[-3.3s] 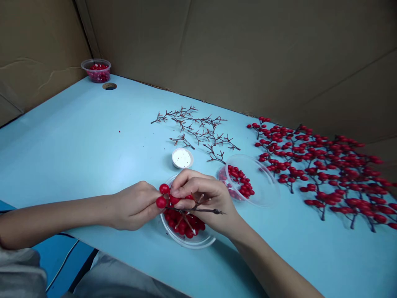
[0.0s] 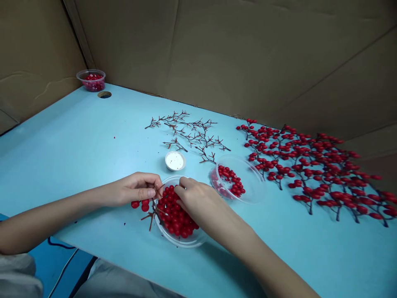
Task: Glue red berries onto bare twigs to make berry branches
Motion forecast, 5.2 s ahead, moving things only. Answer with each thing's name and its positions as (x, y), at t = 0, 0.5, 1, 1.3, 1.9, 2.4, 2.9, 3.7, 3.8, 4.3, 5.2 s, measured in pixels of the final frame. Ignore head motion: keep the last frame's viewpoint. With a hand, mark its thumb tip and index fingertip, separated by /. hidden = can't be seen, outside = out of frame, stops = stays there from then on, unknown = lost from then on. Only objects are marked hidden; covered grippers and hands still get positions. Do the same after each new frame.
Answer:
brown twig with red berries: (152, 207) (148, 208) (147, 213) (147, 213) (148, 215) (147, 217) (146, 218) (147, 216) (147, 216) (145, 216) (144, 216)
left hand: (160, 191)/(157, 198) (160, 192)/(154, 203) (161, 198)/(147, 206) (161, 198)/(147, 206) (161, 201)/(149, 210) (159, 203)/(146, 210) (160, 204)/(144, 208) (161, 203)/(152, 214) (161, 203)/(152, 213) (159, 201)/(145, 209) (158, 203)/(143, 209)
right hand: (186, 193)/(182, 199) (187, 191)/(185, 197) (177, 188)/(168, 189) (175, 191)/(164, 189) (170, 196)/(158, 197) (167, 197)/(165, 199) (166, 198)/(162, 201) (163, 200)/(161, 202) (163, 200)/(160, 202) (159, 202)/(158, 195) (163, 200)/(160, 198)

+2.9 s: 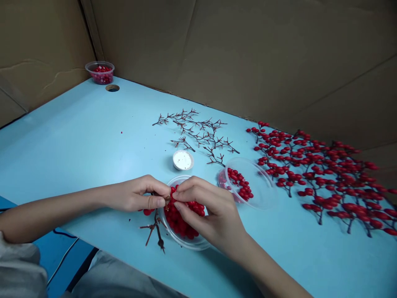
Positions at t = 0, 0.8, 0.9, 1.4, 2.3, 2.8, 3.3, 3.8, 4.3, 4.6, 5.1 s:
brown twig with red berries: (156, 218) (157, 216) (157, 216) (155, 216) (154, 216) (156, 217) (162, 198) (157, 213) (155, 214) stops
red berry: (174, 194) (171, 196) (171, 196) (171, 199) (172, 197) (170, 198) (171, 178) hidden hidden hidden hidden
left hand: (171, 205)/(153, 207) (172, 204)/(161, 214) (172, 204)/(161, 214) (170, 202)/(154, 209) (169, 204)/(152, 208) (170, 204)/(153, 209) (168, 184)/(159, 194) (170, 197)/(152, 203) (169, 198)/(161, 209) (169, 199)/(159, 209) (170, 199)/(162, 209)
right hand: (177, 199)/(173, 203) (174, 201)/(171, 203) (173, 201)/(171, 203) (170, 203)/(169, 196) (174, 201)/(171, 199) (186, 196)/(182, 203) (181, 196)/(176, 201) (179, 199)/(171, 196) (179, 198)/(168, 196) (176, 200)/(167, 197) (176, 198)/(166, 197)

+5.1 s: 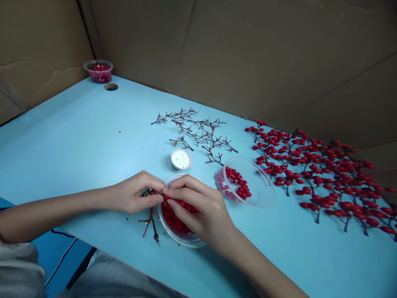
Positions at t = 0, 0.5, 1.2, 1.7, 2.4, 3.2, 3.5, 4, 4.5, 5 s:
brown twig with red berries: (151, 214) (151, 213) (157, 199) (159, 192) (159, 194) (158, 200) stops
red berry: (166, 197) (165, 196) (165, 182) (162, 174) (163, 176) (164, 179) (163, 181) stops
red berry: hidden hidden hidden hidden (182, 183) (169, 189) stops
left hand: (167, 198)/(159, 207) (167, 197)/(157, 207) (165, 186)/(153, 193) (164, 178)/(151, 188) (164, 180)/(152, 191) (166, 182)/(152, 194) (166, 186)/(153, 196) (166, 187)/(153, 196) (162, 185)/(154, 196) (161, 185)/(152, 195)
right hand: (173, 197)/(163, 196) (169, 197)/(160, 196) (178, 195)/(176, 200) (180, 189)/(178, 191) (185, 185)/(182, 184) (171, 192)/(170, 196) stops

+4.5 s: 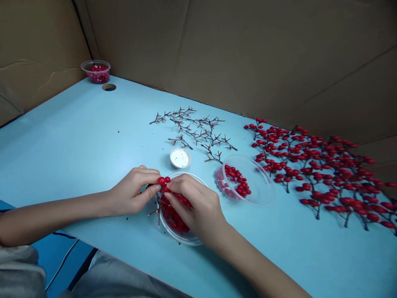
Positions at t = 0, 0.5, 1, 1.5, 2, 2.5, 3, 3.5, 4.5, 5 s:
brown twig with red berries: (159, 200) (159, 200) (161, 197) (155, 182) (154, 181) (154, 177) (153, 174) (161, 172) (159, 200) (157, 207)
red berry: (162, 181) (162, 182) (161, 181) (156, 168) (156, 167) (156, 164) (156, 161) hidden hidden hidden
red berry: (166, 189) (166, 189) (168, 187) (161, 175) (161, 174) (161, 173) (160, 168) hidden hidden hidden
left hand: (161, 185)/(153, 195) (160, 184)/(151, 195) (162, 180)/(152, 192) (160, 173)/(157, 182) (161, 173)/(158, 180) (163, 173)/(159, 178) (161, 169)/(157, 174) (160, 170)/(159, 170) (163, 194)/(167, 185) (165, 198)/(162, 198)
right hand: (168, 191)/(168, 196) (168, 191)/(168, 197) (171, 189)/(169, 182) (172, 198)/(169, 202) (176, 200)/(176, 205) (175, 202)/(173, 206) (188, 186)/(177, 184) (180, 177)/(172, 175) (185, 193)/(175, 201) (176, 198)/(166, 203)

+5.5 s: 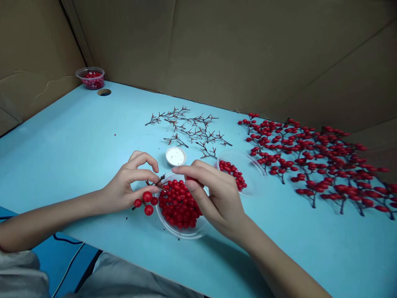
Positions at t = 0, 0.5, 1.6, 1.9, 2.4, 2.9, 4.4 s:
brown twig with red berries: (151, 192) (152, 192) (151, 196) (151, 196) (149, 197) (149, 197) (149, 201)
red berry: (189, 177) (172, 177) (170, 182) (169, 183) (168, 185) (167, 186) (163, 190)
left hand: (160, 186)/(157, 188) (160, 185)/(159, 187) (160, 189)/(158, 191) (158, 190)/(159, 193) (157, 190)/(159, 193) (157, 191)/(158, 194) (156, 191)/(155, 198)
right hand: (188, 176)/(173, 171) (172, 181)/(168, 177) (170, 187)/(171, 186) (168, 187)/(170, 187) (167, 189)/(170, 189) (167, 190)/(168, 190) (165, 192)/(162, 194)

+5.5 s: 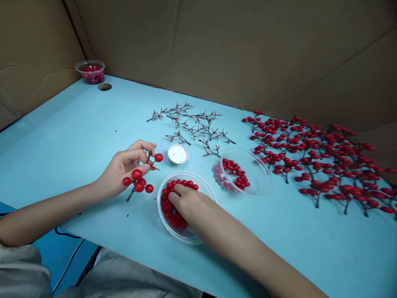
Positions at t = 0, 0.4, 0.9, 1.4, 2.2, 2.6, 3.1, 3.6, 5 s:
brown twig with red berries: (142, 173) (148, 183) (151, 190) (150, 194) (144, 172) (145, 172) (145, 172) (142, 170) (142, 189)
red berry: (158, 157) (162, 166) (164, 174) (165, 178) (159, 157) (159, 157) (159, 157) (156, 154) (163, 172)
red berry: hidden (175, 190) (165, 189) (163, 191) (154, 163) (156, 163) (156, 163) (153, 158) (156, 177)
left hand: (152, 163)/(142, 172) (153, 172)/(147, 180) (155, 181)/(153, 187) (156, 186)/(153, 191) (152, 162)/(144, 171) (151, 163)/(145, 169) (151, 163)/(146, 170) (154, 161)/(144, 169) (160, 178)/(146, 185)
right hand: (186, 204)/(173, 207) (183, 189)/(172, 191) (170, 193)/(165, 197) (169, 194)/(162, 200) (179, 190)/(177, 194) (192, 188)/(184, 193) (183, 194)/(183, 201) (185, 196)/(183, 201) (171, 191)/(165, 194)

